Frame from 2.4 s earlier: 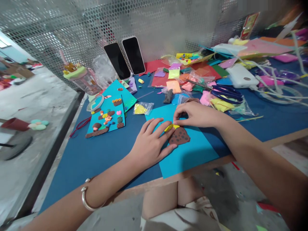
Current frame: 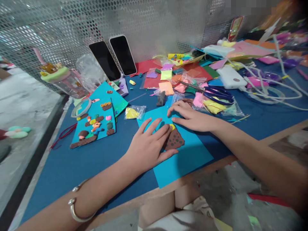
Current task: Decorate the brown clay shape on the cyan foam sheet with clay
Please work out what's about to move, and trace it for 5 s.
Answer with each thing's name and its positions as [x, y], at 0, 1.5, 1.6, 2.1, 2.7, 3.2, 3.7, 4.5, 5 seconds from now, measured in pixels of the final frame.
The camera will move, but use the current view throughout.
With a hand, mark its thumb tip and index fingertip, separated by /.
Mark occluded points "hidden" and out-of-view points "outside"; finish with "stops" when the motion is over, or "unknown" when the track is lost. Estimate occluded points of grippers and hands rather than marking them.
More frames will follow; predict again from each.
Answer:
yellow clay piece: [172, 127] [171, 129] [171, 128] [171, 128] [167, 130] [167, 130] [164, 128] [162, 130] [161, 127]
left hand: [178, 153]/[173, 130] [174, 146]/[173, 133] [174, 146]/[173, 133] [168, 145]/[169, 132] [167, 151]/[166, 133] [168, 152]/[161, 130] [166, 150]/[164, 133] [168, 154]/[164, 140] [167, 153]/[164, 143]
right hand: [172, 121]/[168, 118] [169, 125]/[168, 116] [169, 125]/[168, 115] [168, 120]/[166, 113] [164, 126]/[164, 113] [162, 125]/[164, 112] [161, 119]/[163, 110] [156, 122]/[157, 109] [155, 132]/[153, 113]

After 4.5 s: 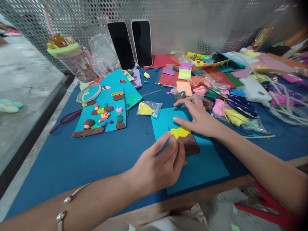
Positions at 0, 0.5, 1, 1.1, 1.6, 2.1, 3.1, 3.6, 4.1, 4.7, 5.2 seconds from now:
left hand: [187, 160]/[183, 144] [185, 158]/[182, 147] [185, 155]/[181, 145] [183, 154]/[181, 144] [169, 146]/[171, 141] [171, 147]/[174, 140] [173, 147]/[172, 140] [175, 149]/[176, 142] [173, 149]/[172, 142] [173, 150]/[175, 142] [178, 153]/[177, 137]
right hand: [172, 122]/[174, 108] [170, 133]/[169, 112] [170, 131]/[169, 114] [171, 130]/[169, 113] [173, 132]/[170, 113] [172, 134]/[169, 113] [176, 136]/[170, 116] [175, 134]/[170, 116] [175, 137]/[170, 117] [174, 133]/[170, 117] [174, 132]/[172, 113]

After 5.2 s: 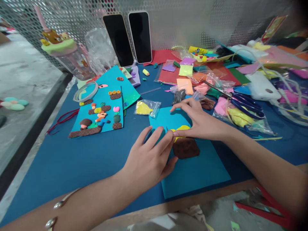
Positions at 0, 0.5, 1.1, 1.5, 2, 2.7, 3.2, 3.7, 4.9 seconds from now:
left hand: [176, 156]/[175, 139] [177, 158]/[178, 135] [180, 157]/[177, 135] [182, 161]/[178, 135] [188, 154]/[186, 132] [193, 148]/[190, 132] [195, 148]/[193, 133] [192, 139]/[190, 128] [189, 137]/[187, 126]
right hand: [172, 133]/[171, 113] [172, 130]/[170, 114] [181, 120]/[180, 107] [179, 125]/[177, 111] [184, 127]/[177, 112] [189, 124]/[181, 110] [190, 132]/[181, 113] [189, 131]/[181, 114] [189, 126]/[181, 114]

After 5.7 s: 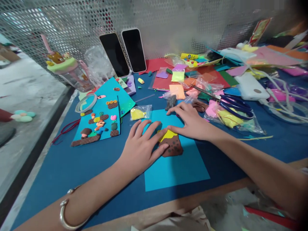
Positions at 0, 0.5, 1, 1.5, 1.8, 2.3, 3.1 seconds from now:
left hand: [167, 144]/[167, 131] [166, 145]/[167, 131] [165, 144]/[167, 130] [152, 136]/[161, 130] [131, 118]/[140, 114] [146, 152]/[154, 145] [148, 156]/[158, 145]
right hand: [169, 128]/[168, 116] [170, 136]/[166, 118] [171, 135]/[166, 116] [176, 119]/[171, 112] [185, 107]/[180, 107] [172, 145]/[161, 144] [165, 149]/[161, 147]

